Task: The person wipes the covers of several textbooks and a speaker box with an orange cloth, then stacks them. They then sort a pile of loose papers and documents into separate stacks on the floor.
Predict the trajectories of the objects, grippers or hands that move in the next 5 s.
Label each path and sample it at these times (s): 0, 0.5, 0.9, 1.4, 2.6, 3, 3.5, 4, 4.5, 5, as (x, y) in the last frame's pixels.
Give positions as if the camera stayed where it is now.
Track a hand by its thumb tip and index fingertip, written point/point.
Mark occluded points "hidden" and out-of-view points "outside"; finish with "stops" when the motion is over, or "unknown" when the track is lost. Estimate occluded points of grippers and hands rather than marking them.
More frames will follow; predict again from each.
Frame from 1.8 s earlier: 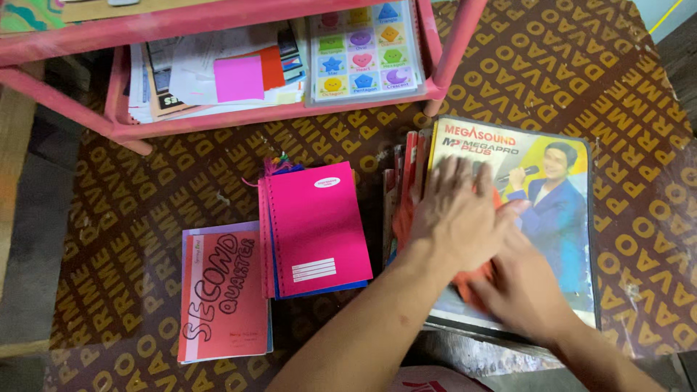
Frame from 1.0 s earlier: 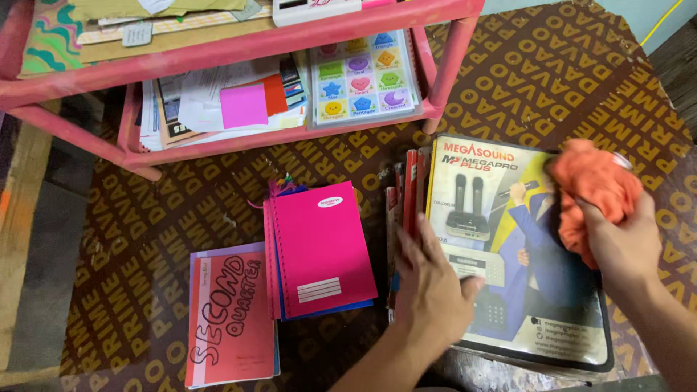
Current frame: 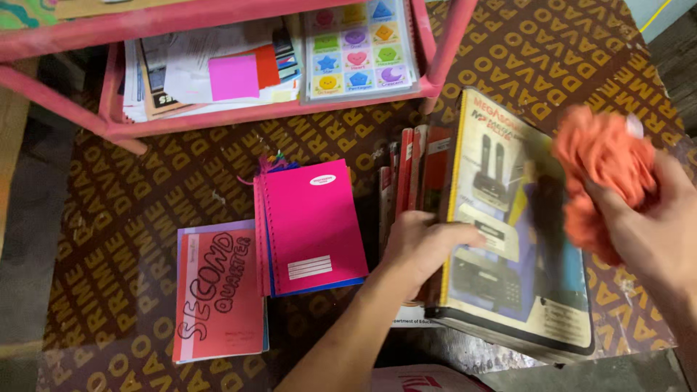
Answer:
orange cloth: (602, 174) (469, 125) (499, 216) (549, 149) (584, 265) (587, 258) outside outside stops
thick Megasound songbook: (514, 223) (497, 248) (486, 232) (499, 239) (499, 241) (524, 253) outside outside (695, 274) outside
orange Science Beyond Borders 6 textbook: (436, 169) (436, 169) (436, 169) (436, 169) (436, 169) (436, 169) (436, 169) (436, 169) (436, 169) (484, 236)
left hand: (474, 242)/(471, 238) (453, 235)/(450, 231) (431, 230)/(404, 228) (434, 236)/(399, 261) (467, 264)/(432, 249) (493, 273)/(496, 261) (564, 252)/(563, 238) (677, 278)/(658, 257) (669, 330)/(623, 303) (517, 256)/(440, 228)
right hand: (588, 185)/(605, 157) (486, 149)/(491, 97) (507, 246)/(543, 209) (546, 172)/(590, 148) (566, 263)/(597, 244) (578, 265)/(591, 247) outside outside/(684, 257) outside (584, 278)/(577, 262)

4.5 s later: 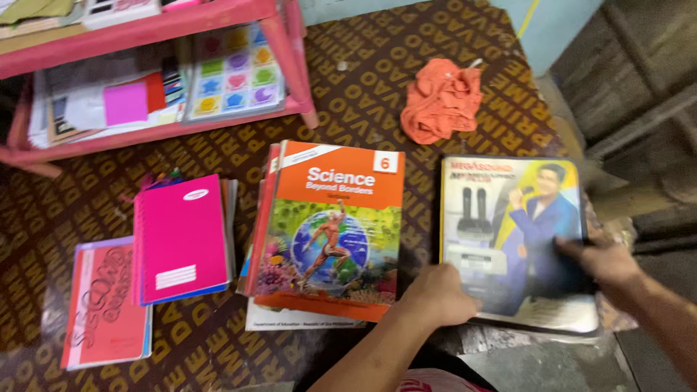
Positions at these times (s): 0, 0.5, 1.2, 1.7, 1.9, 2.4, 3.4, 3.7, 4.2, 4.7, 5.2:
orange Science Beyond Borders 6 textbook: (333, 229) (335, 227) (370, 225) (512, 227) (503, 229) (434, 206) stops
Science 10 textbook with glossy cover: hidden hidden (308, 208) (308, 208) (308, 208) (331, 218) (376, 214) (488, 226) (523, 237) (503, 233) (503, 233)
red Hiligaynon workbook: hidden hidden hidden hidden hidden hidden (298, 215) (298, 215) (298, 215) (298, 215) (325, 220)
left hand: (475, 296)/(450, 275) (337, 241)/(265, 222) (349, 218)/(348, 210) (459, 247)/(444, 229) (440, 240)/(433, 222) (335, 243)/(268, 201) (361, 218)/(368, 203) (459, 231)/(460, 216) (467, 265)/(452, 252) (323, 226)/(254, 204) (309, 232)/(277, 219)
right hand: (561, 238)/(563, 244) (394, 255)/(416, 242) (412, 252)/(416, 257) (566, 257)/(557, 246) (554, 257)/(551, 250) (505, 224)/(558, 206) (430, 239)/(419, 248) (545, 262)/(522, 255) (569, 254)/(566, 243) (525, 243)/(575, 214) (374, 265)/(390, 256)

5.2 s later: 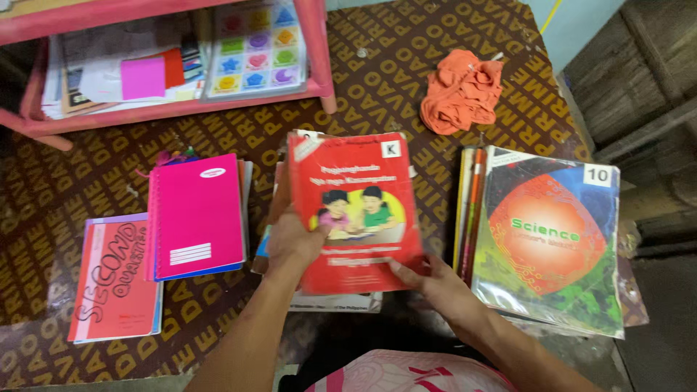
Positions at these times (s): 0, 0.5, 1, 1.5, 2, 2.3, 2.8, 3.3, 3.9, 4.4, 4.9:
red Hiligaynon workbook: (355, 213) (547, 219) (550, 237) (545, 238) (545, 230) (545, 230) (545, 230) (545, 230) (545, 230) hidden hidden
brown Pagpapakatao 9 textbook: (279, 212) (279, 212) (279, 212) (333, 213) (345, 223) (432, 181) (580, 227) (543, 240) (537, 229) stops
worn Science 10 textbook with purple corner: hidden hidden hidden hidden hidden (326, 215) (326, 215) (326, 215) (333, 219) (417, 180) (565, 230)
left hand: (332, 224)/(298, 210) (495, 218)/(485, 199) (471, 271)/(463, 256) (326, 224)/(265, 198) (319, 225)/(308, 222) (391, 183)/(398, 170) (518, 236)/(491, 227) (354, 251)/(290, 223) (321, 248)/(309, 253) (387, 232)/(406, 216) (521, 266)/(502, 265)
right hand: (399, 261)/(410, 254) (582, 261)/(569, 250) (584, 261)/(578, 262) (573, 266)/(594, 269) (534, 241)/(580, 226) (489, 215)/(470, 225) (631, 263)/(627, 250) (585, 272)/(621, 265) (473, 229)/(477, 221) (495, 201)/(474, 212) (611, 251)/(600, 251)

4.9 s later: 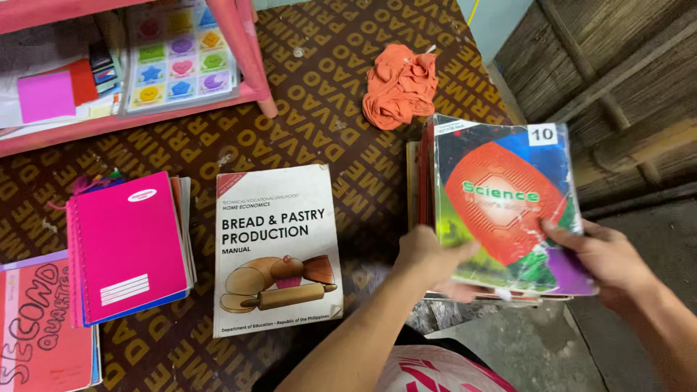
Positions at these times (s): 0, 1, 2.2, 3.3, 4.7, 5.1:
worn Science 10 textbook with purple corner: (509, 207) (501, 226) hidden hidden hidden hidden
white Bread & Pastry Production manual: (277, 248) (273, 259) (517, 213) (507, 216) (439, 193) (431, 192)
white Integrated Science textbook: hidden hidden (274, 248) (388, 173) (504, 192) (494, 192)
left hand: (476, 246)/(460, 249) (268, 271)/(237, 269) (426, 232)/(399, 226) (357, 209)/(367, 197) (408, 171)/(390, 210) (403, 173)/(392, 210)
right hand: (551, 223)/(543, 225) (495, 238)/(510, 226) (565, 226)/(582, 232) (444, 193)/(433, 203) (542, 189)/(528, 198) (536, 187)/(518, 199)

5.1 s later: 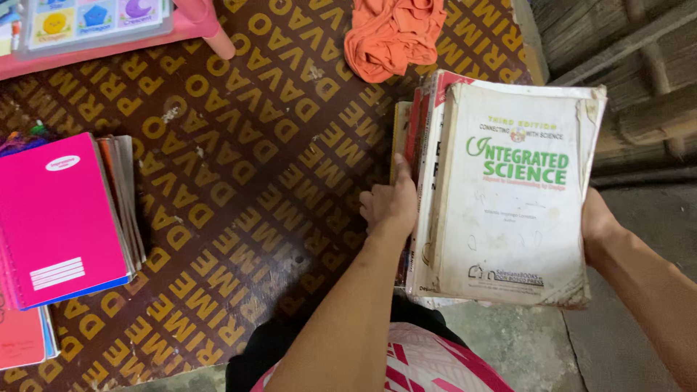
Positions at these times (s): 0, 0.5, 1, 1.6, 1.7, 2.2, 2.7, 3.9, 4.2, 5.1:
orange cloth: (394, 35) (394, 35) (394, 35) (394, 35) (394, 35) outside (482, 85) (493, 100) stops
white Bread & Pastry Production manual: (431, 185) (414, 191) (362, 216) (276, 204) (277, 196) (277, 117) (277, 117) hidden hidden hidden
white Integrated Science textbook: (512, 196) (490, 213) (443, 239) (366, 200) (368, 197) (357, 119) (357, 119) (349, 11) outside outside
left hand: (399, 156)/(383, 193) (383, 156)/(372, 197) (335, 193)/(342, 224) (260, 263)/(326, 253) (259, 258)/(325, 249) (240, 197)/(300, 205) (271, 167)/(269, 193) (359, 127)/(276, 68) (336, 38)/outside (185, 156)/(76, 134)
right hand: (568, 188)/(541, 195) (551, 188)/(518, 200) (518, 221)/(482, 220) (420, 163)/(410, 178) (427, 159)/(425, 174) (402, 29)/outside (473, 115)/(506, 97) (398, 65)/(386, 95) outside (297, 101)/(318, 130)

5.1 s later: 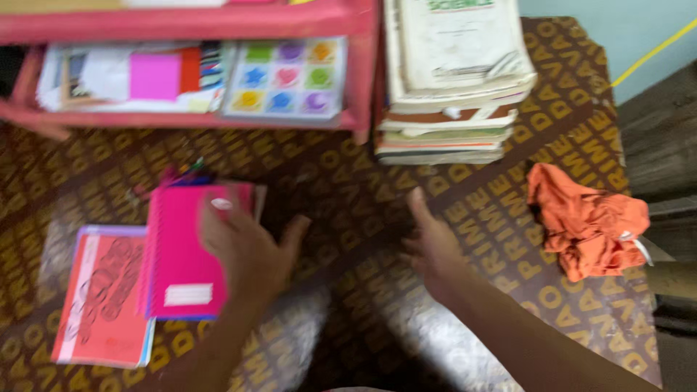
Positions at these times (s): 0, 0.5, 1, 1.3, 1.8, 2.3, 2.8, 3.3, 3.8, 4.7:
stack of notebooks with bright pink cover: (194, 250) (209, 238) (233, 252) (228, 257) (222, 252) (223, 254) (187, 206) (204, 206) (167, 250) (247, 239)
red Second Quarter booklet bundle: (105, 296) (105, 296) (105, 296) (105, 296) (107, 305) (14, 297) (212, 267) (232, 255) (204, 280) (227, 310)
left hand: (304, 220)/(227, 189) (202, 197)/(166, 199) (237, 229)/(213, 201) (210, 228)/(171, 197) (121, 302)/(111, 299) (32, 295)/(38, 268) (211, 254)/(206, 224) (198, 209)/(201, 226) (191, 290)/(203, 266) (204, 327)/(197, 242)
right hand: (418, 193)/(416, 210) (224, 243)/(257, 241) (234, 264)/(242, 261) (234, 271)/(249, 267) (227, 260)/(252, 260) (230, 258)/(251, 259) (258, 244)/(255, 239) (245, 240)/(257, 233) (231, 258)/(248, 248) (256, 327)/(269, 288)

